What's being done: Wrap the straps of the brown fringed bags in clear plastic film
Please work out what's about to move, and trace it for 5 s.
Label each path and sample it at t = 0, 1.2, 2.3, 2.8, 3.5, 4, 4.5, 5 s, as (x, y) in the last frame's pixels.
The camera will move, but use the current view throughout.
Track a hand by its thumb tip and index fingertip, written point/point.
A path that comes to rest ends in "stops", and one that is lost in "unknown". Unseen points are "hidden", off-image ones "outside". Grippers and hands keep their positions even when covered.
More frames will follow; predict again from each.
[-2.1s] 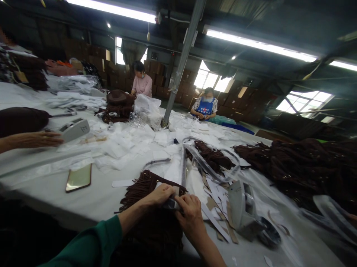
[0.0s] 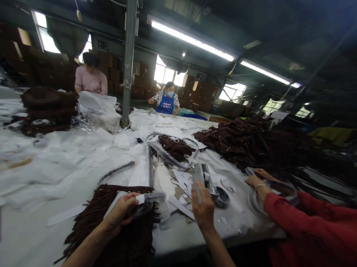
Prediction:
coiled film-wrapped strap with white band: (146, 203) (145, 207) (148, 209) (145, 205) (141, 211) (136, 218) (134, 226) (132, 230)
left hand: (140, 200)/(143, 198) (140, 205)/(142, 203) (144, 213)/(146, 207) (141, 211)/(142, 205) (137, 213)/(140, 211) (139, 216)/(139, 208) (132, 215)/(137, 207) (137, 217)/(142, 214)
right hand: (194, 191)/(195, 181) (213, 199)/(211, 206) (145, 210)/(144, 223) (143, 214)/(143, 221) (145, 213)/(150, 217) (144, 214)/(142, 202) (143, 213)/(142, 204) (143, 217)/(140, 209)

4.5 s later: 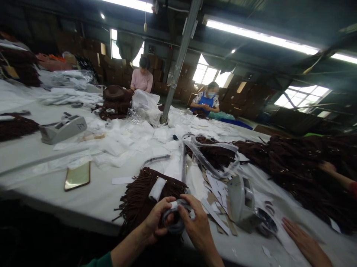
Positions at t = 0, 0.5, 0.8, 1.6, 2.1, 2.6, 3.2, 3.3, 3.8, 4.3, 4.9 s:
coiled film-wrapped strap with white band: (176, 214) (172, 216) (173, 219) (198, 199) stops
short film-wrapped handle strap: (156, 158) hidden hidden (164, 160) (181, 160) (201, 196) (200, 194) (204, 197) (176, 188) (182, 169) (185, 165)
brown fringed bag: (150, 202) (150, 202) (150, 202) (150, 202) (150, 202) (150, 202) (150, 202) (150, 202) (150, 202) (160, 203) (172, 199)
left hand: (172, 203)/(174, 198) (177, 207)/(179, 206) (178, 209)/(177, 204) (157, 161)/(149, 158) (176, 160)/(171, 165) unknown
right hand: (182, 206)/(181, 197) (180, 209)/(176, 201) (181, 207)/(177, 205) (187, 193)/(188, 185) (187, 194)/(188, 186) (209, 197)/(204, 186) (220, 200)/(214, 194) (212, 199)/(205, 195) (196, 220)/(191, 215) (201, 218)/(195, 212) (193, 183)/(190, 174)

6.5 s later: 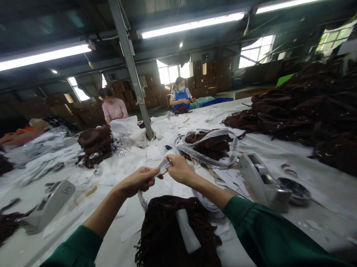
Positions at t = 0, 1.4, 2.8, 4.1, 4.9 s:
short film-wrapped handle strap: (163, 167) (167, 179) (177, 182) (179, 192) (179, 196)
left hand: (160, 167)/(162, 178) (167, 170)/(164, 177) (176, 178)/(175, 188) (182, 197)/(181, 195) (179, 197)/(180, 198)
right hand: (170, 167)/(163, 165) (169, 185)/(166, 186) (177, 181)/(176, 191) (185, 195)/(176, 199) (181, 200)/(175, 200)

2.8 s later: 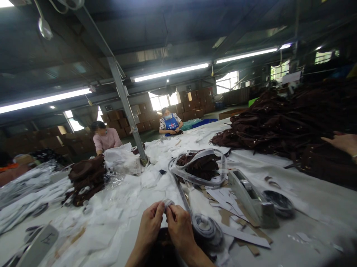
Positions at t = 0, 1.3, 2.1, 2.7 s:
short film-wrapped handle strap: (167, 205) (167, 215) (167, 219) (165, 220)
left hand: (165, 201)/(165, 212) (170, 219)/(170, 218) (167, 219)/(170, 222) (161, 211)/(162, 231)
right hand: (167, 205)/(166, 216) (171, 216)/(166, 223) (168, 220)/(164, 223) (164, 222)/(164, 199)

